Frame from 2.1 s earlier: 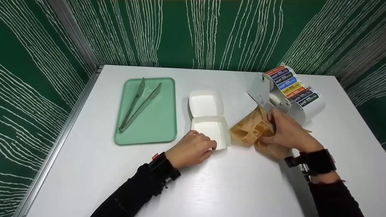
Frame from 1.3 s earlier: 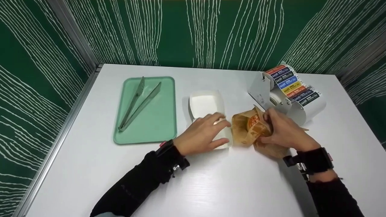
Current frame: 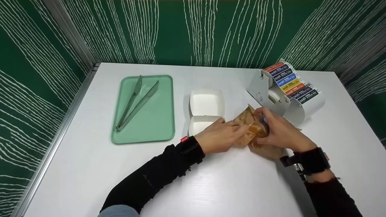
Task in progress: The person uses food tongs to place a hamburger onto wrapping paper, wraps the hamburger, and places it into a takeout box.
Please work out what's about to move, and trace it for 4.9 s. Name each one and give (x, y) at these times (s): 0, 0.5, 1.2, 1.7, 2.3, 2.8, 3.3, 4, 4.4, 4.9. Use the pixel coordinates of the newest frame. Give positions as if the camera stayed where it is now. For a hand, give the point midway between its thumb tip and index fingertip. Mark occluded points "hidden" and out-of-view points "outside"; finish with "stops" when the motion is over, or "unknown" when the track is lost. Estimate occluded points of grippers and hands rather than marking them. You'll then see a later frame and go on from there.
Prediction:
hamburger wrapped in brown paper: (258, 129) (257, 130) (256, 131) (256, 130) (259, 131) (259, 125) (216, 138) (214, 143) stops
red and white clamshell takeout box: (206, 118) (206, 118) (208, 120) (206, 126) (207, 125) (211, 126) (214, 122) (213, 123) (213, 124) (209, 123)
left hand: (249, 134) (249, 133) (220, 135) (203, 145) (198, 148) (203, 149) (204, 152) (208, 154) (214, 140) (221, 142)
right hand: (262, 126) (258, 127) (259, 130) (260, 129) (264, 128) (264, 124) (224, 135) (218, 144) (217, 139) (218, 137)

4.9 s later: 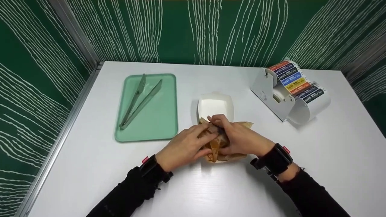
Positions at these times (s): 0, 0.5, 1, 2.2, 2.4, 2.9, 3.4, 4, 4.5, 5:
right hand: (222, 136) (249, 119) (236, 127) (245, 146) (247, 146) (238, 142) (232, 149) (236, 152) (237, 146) (232, 138)

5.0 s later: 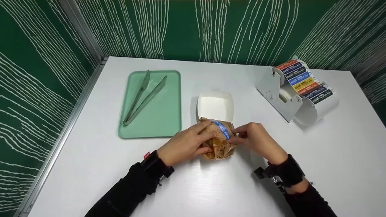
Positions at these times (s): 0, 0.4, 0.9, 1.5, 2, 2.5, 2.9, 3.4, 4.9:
left hand: (222, 141) (222, 140) (221, 136) (216, 155) (208, 152) (211, 139) (212, 121) (209, 126) (215, 128)
right hand: (237, 137) (237, 131) (223, 134) (223, 135) (222, 135) (220, 136) stops

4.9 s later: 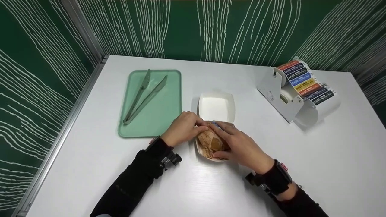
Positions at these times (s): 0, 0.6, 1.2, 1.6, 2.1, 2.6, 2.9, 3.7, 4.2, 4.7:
red and white clamshell takeout box: (217, 122) (217, 122) (217, 122) (217, 122) (217, 122) (217, 122) (217, 122) (221, 120) (222, 123) (221, 136)
left hand: (216, 128) (216, 124) (216, 125) (216, 127) (215, 122) (209, 109) (207, 98) (211, 96) (210, 94) (221, 130)
right hand: (219, 138) (224, 133) (245, 142) (240, 142) (242, 137) (255, 119) (252, 113) (252, 111) (256, 109) (247, 117)

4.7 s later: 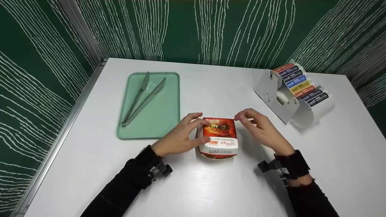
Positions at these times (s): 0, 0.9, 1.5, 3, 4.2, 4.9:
left hand: (218, 131) (223, 140) (223, 139) (220, 136) (218, 133) (218, 132)
right hand: (244, 118) (225, 139) (225, 141) (226, 135) (229, 135) (227, 133)

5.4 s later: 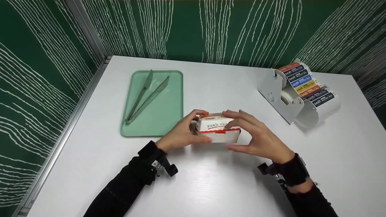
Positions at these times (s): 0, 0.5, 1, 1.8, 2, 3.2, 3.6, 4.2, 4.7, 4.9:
red and white clamshell takeout box: (218, 128) (218, 128) (219, 129) (218, 125) (218, 124) (217, 107) (223, 106) stops
left hand: (218, 126) (218, 126) (219, 127) (217, 124) (218, 123) (219, 113) (223, 109) stops
right hand: (234, 138) (234, 137) (231, 132) (238, 128) (237, 127) (242, 112) (250, 108) (248, 108) (245, 110) (245, 109)

